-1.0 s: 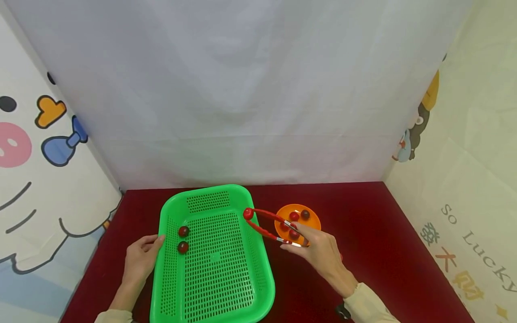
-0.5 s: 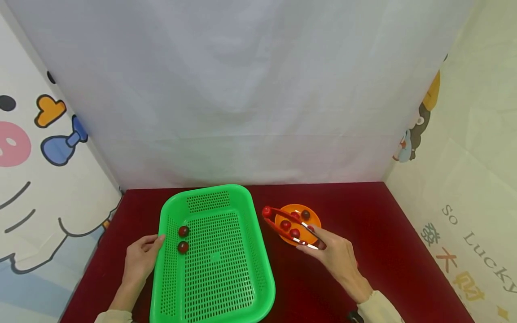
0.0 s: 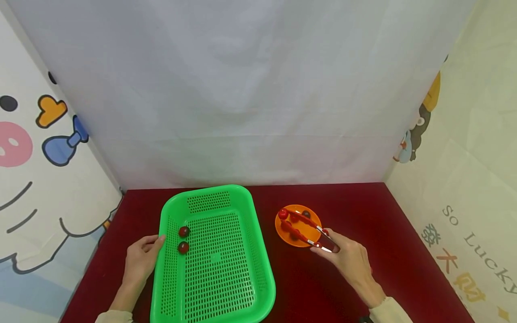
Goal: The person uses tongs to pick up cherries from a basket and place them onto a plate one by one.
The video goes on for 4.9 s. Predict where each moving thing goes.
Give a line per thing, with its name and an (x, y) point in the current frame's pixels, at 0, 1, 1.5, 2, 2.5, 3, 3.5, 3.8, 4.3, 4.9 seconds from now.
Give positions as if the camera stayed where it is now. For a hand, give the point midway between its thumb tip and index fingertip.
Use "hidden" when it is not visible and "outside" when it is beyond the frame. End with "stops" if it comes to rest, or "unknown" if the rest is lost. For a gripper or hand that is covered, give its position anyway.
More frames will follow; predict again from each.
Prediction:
red kitchen tongs: (312, 232) (326, 238) (326, 240) (327, 240) (328, 240) (325, 231) (315, 222) (309, 218) (294, 213) (275, 210)
bright red cherry tomato: (283, 214) (301, 221) (303, 225) stops
right hand: (311, 237) (325, 241) (324, 242) (324, 241) (325, 241) (323, 232) (314, 224) (308, 220) (296, 215) (279, 215)

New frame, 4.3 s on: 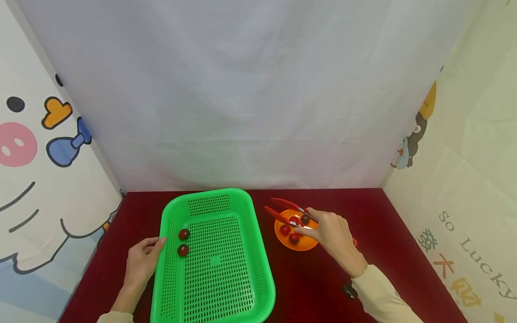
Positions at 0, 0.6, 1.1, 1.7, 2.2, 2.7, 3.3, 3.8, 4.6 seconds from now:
red kitchen tongs: (294, 216) (275, 213) (259, 218) (241, 225) (225, 233) (216, 238) (209, 245) (206, 248) (207, 242)
right hand: (295, 218) (279, 218) (264, 223) (244, 226) (231, 236) (223, 241) (217, 248) (214, 251) (215, 247)

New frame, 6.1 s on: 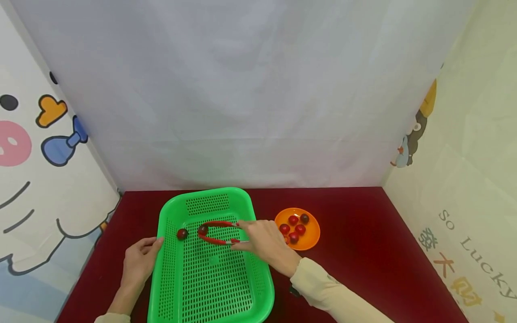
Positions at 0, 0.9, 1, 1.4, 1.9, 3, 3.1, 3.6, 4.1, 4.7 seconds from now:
red kitchen tongs: (229, 233) (251, 226) (253, 226) (265, 228) (281, 229) (317, 236) (320, 237) (329, 240) (333, 242) (333, 239)
dark cherry tomato: (203, 231) (222, 215) (224, 214) (236, 210) (256, 209) (295, 217) (298, 217) (309, 221) (314, 226) (312, 226)
right hand: (232, 235) (255, 231) (256, 231) (266, 233) (282, 235) (317, 243) (319, 244) (327, 247) (330, 246) (329, 241)

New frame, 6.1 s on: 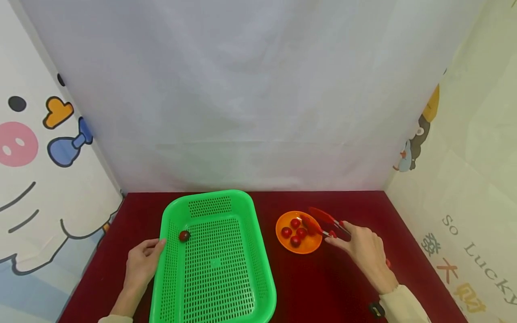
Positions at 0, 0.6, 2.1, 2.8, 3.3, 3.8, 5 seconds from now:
red kitchen tongs: (328, 227) (314, 216) (267, 208) (250, 213) (240, 216) (230, 220) (210, 229)
right hand: (325, 228) (312, 216) (269, 213) (254, 219) (243, 220) (231, 222) (214, 233)

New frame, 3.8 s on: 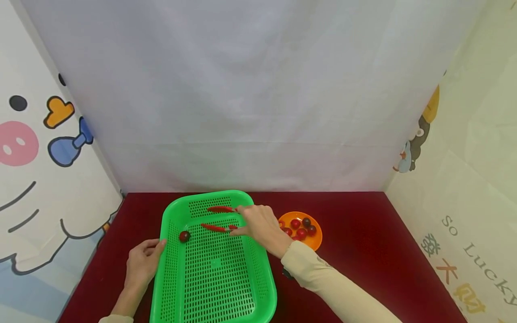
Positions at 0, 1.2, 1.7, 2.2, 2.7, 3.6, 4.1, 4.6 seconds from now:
red kitchen tongs: (230, 220) (211, 230) (208, 232) (206, 233) (208, 232) (222, 224) (232, 223) (242, 225)
dark red cherry tomato: (184, 236) (184, 236) (184, 236) (185, 235) (186, 233) (196, 222) (206, 219) (214, 218)
right hand: (232, 222) (214, 233) (214, 236) (213, 237) (215, 235) (223, 224) (234, 222) (243, 226)

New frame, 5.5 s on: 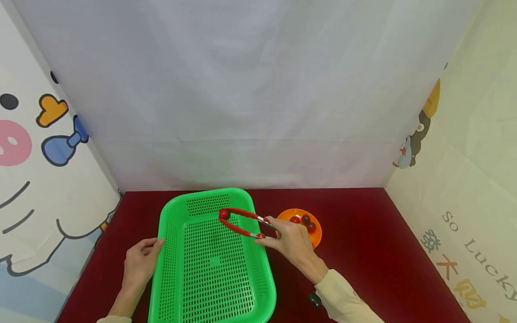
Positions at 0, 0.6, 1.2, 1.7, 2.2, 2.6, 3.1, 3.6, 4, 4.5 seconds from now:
red kitchen tongs: (254, 226) (270, 228) (289, 230) (311, 239) (324, 247) (330, 254) (331, 253) stops
dark red cherry tomato: (225, 214) (241, 212) (260, 211) (284, 219) (298, 227) (305, 234) (307, 237) stops
right hand: (257, 229) (271, 232) (290, 235) (310, 242) (322, 252) (329, 257) (329, 254) stops

